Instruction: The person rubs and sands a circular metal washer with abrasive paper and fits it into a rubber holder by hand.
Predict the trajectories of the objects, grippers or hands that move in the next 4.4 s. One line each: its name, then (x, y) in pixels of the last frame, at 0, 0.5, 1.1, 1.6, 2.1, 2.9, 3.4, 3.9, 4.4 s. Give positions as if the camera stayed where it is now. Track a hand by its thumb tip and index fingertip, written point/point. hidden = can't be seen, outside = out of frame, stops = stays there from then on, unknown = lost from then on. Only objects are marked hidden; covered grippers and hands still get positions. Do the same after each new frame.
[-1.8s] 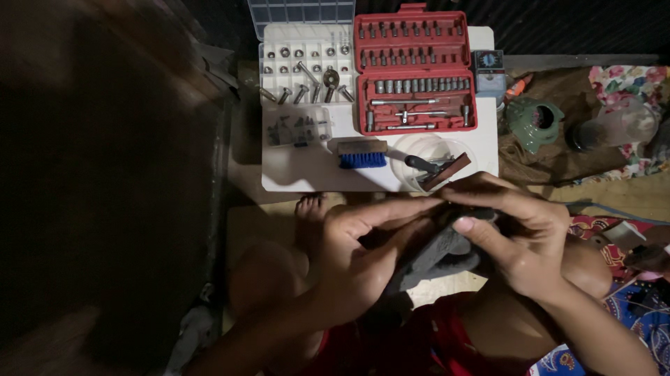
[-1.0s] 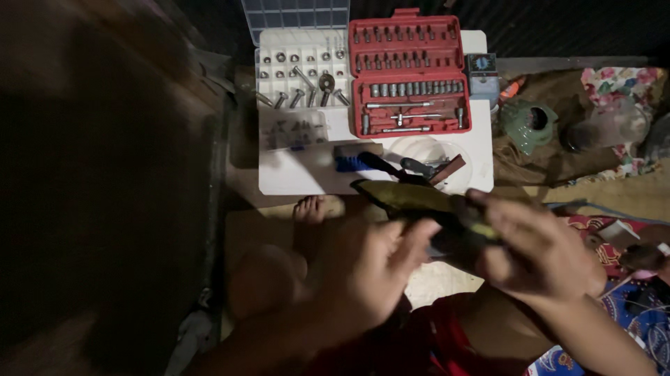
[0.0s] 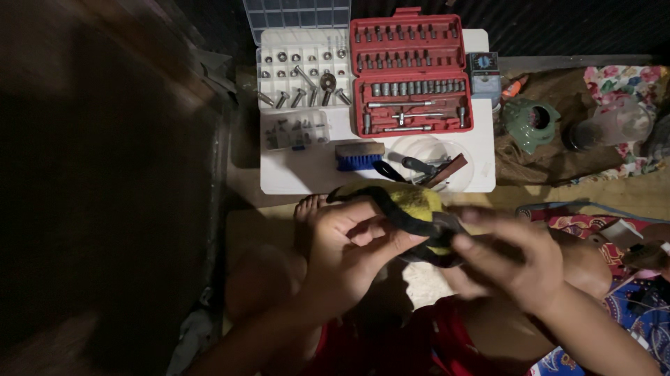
yellow and gray cloth with black trim: (408, 209) (390, 193) (404, 197) (413, 213) (408, 190) (415, 207) (390, 192) (417, 195) (406, 183)
large metal washer: (447, 226) (440, 222) (445, 233) (483, 186) (455, 211) (475, 165) (478, 190) (470, 207) (435, 215)
right hand: (444, 252)/(451, 237) (419, 251)/(444, 211) (421, 253)/(462, 211) (472, 218)/(484, 172) (438, 232)/(469, 185) (500, 176)/(470, 145) (518, 176)/(455, 175) (481, 208)/(464, 194) (423, 231)/(439, 202)

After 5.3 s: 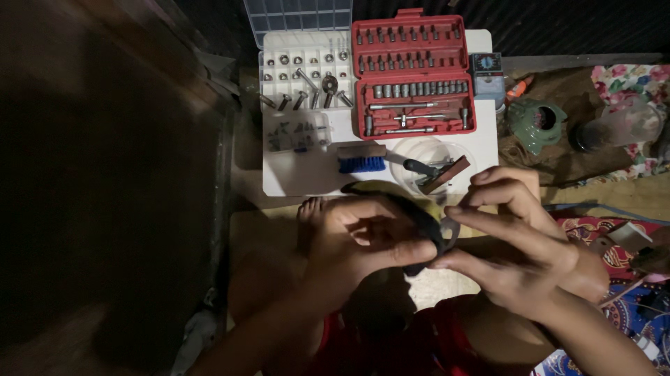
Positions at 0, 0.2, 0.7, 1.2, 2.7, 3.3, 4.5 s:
yellow and gray cloth with black trim: (417, 214) (420, 221) (437, 231) (384, 216) (445, 234) (451, 252) (450, 256)
large metal washer: (447, 233) (452, 233) (448, 243) (375, 211) hidden hidden hidden
folded reddish-brown sandpaper: (446, 174) (446, 174) (446, 174) (446, 174) (458, 265) (473, 266) (469, 274)
left hand: (421, 246)/(415, 232) (423, 247)/(430, 236) (426, 256)/(440, 243) (353, 223)/(383, 181) (432, 249)/(443, 231) (442, 279)/(450, 265) (448, 287)/(449, 267)
right hand: (433, 258)/(456, 204) (436, 255)/(462, 204) (440, 272)/(457, 211) (479, 155)/(475, 130) (463, 288)/(528, 222) (460, 272)/(514, 220) (449, 296)/(481, 234)

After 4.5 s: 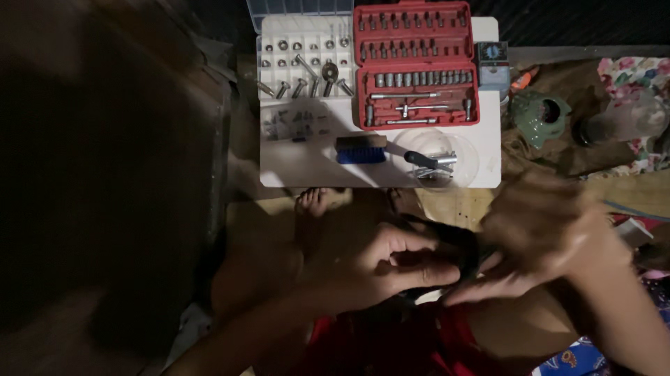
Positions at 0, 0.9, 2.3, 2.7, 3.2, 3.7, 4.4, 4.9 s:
yellow and gray cloth with black trim: (454, 249) (437, 264) (441, 218) (442, 220) (440, 222) (439, 222) (441, 222) (432, 219)
large metal washer: hidden (448, 255) hidden hidden hidden hidden hidden (445, 240)
folded reddish-brown sandpaper: (484, 266) (541, 236) (462, 251) (473, 241) (462, 246) (452, 253) (476, 230) (524, 164)
left hand: (453, 280)/(453, 260) (439, 244)/(434, 245) (438, 239)/(441, 229) (440, 243)/(440, 234) (436, 242)/(438, 239) (433, 238)/(431, 237) (435, 238)/(430, 239) (428, 230)/(427, 230)
right hand: (452, 290)/(489, 227) (504, 266)/(565, 203) (458, 261)/(512, 220) (459, 264)/(499, 216) (454, 254)/(492, 217) (447, 261)/(498, 205) (458, 259)/(505, 212) (538, 171)/(546, 186)

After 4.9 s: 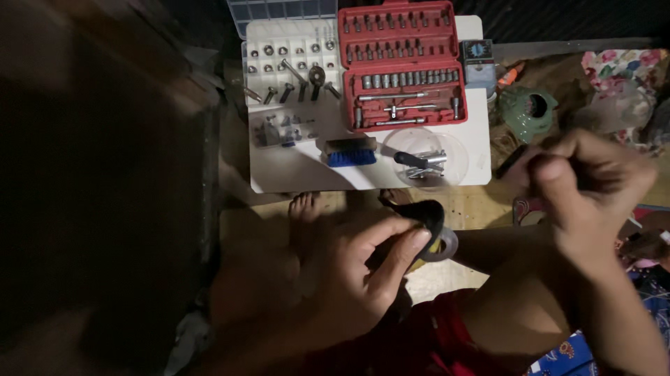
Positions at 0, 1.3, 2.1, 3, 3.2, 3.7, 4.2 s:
yellow and gray cloth with black trim: (425, 223) (397, 216) (403, 213) (417, 211) (418, 209) (412, 214) (409, 204)
large metal washer: (440, 244) hidden (418, 224) (437, 237) (438, 241) (433, 209) hidden
folded reddish-brown sandpaper: (515, 164) (432, 217) (449, 203) (486, 179) (477, 199) (493, 180) (446, 200)
left hand: (422, 235)/(421, 234) (395, 223)/(400, 221) (394, 224)/(395, 221) (419, 233)/(418, 226) (417, 229)/(417, 224) (417, 227)/(422, 215) (409, 227)/(405, 215)
right hand: (529, 171)/(538, 185) (436, 232)/(429, 258) (446, 219)/(431, 251) (501, 194)/(475, 210) (458, 230)/(470, 235) (480, 201)/(474, 211) (460, 211)/(441, 231)

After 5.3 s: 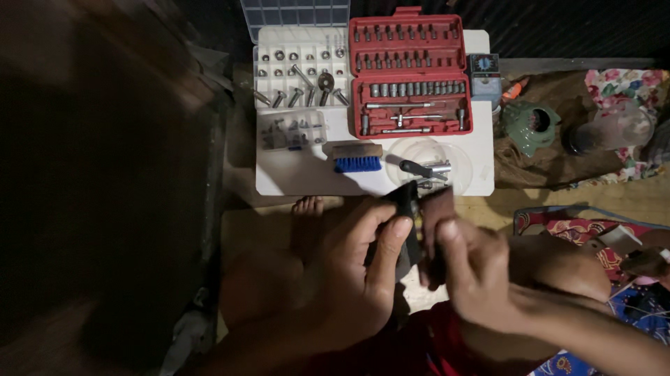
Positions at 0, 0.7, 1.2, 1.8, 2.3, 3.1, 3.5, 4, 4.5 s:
yellow and gray cloth with black trim: (407, 214) (411, 206) (409, 212) (415, 216) (412, 214) (414, 218) (396, 213) (424, 220) (415, 197)
large metal washer: hidden (432, 220) (433, 223) (434, 226) (428, 230) (426, 233) (413, 224) (438, 238) (430, 204)
folded reddish-brown sandpaper: (437, 219) (475, 230) (449, 227) (468, 216) (461, 229) (456, 224) (477, 233) (497, 215) (485, 191)
left hand: (405, 225)/(405, 222) (416, 231)/(417, 220) (424, 235)/(413, 225) (417, 232)/(413, 231) (416, 237)/(412, 234) (408, 235)/(407, 233) (392, 230)/(394, 227) (423, 235)/(421, 231) (419, 224)/(424, 218)
right hand: (450, 224)/(434, 253) (489, 241)/(499, 218) (457, 235)/(473, 224) (473, 212)/(480, 204) (470, 239)/(476, 224) (465, 238)/(475, 226) (485, 242)/(489, 231) (462, 230)/(489, 246) (459, 202)/(460, 214)

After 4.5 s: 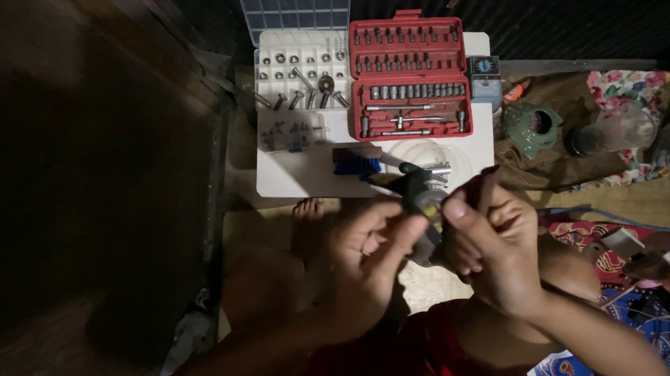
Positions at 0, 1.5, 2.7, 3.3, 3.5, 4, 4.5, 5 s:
yellow and gray cloth with black trim: (416, 198) (404, 206) (419, 227) (408, 218) (410, 217) (411, 218) (418, 223) (418, 228)
large metal washer: (430, 206) (419, 223) (433, 240) (424, 228) (425, 228) (422, 227) (427, 239) (427, 244)
folded reddish-brown sandpaper: (485, 193) (444, 226) (459, 224) (469, 222) (468, 229) (447, 228) (452, 224) (446, 229)
left hand: (420, 225)/(425, 220) (402, 230)/(405, 227) (416, 244)/(419, 241) (405, 233)/(407, 230) (407, 233)/(411, 227) (407, 232)/(411, 229) (410, 236)/(410, 230) (416, 239)/(413, 236)
right hand: (460, 204)/(461, 216) (452, 223)/(433, 237) (451, 229)/(441, 236) (464, 232)/(469, 214) (476, 233)/(463, 233) (453, 231)/(447, 243) stops

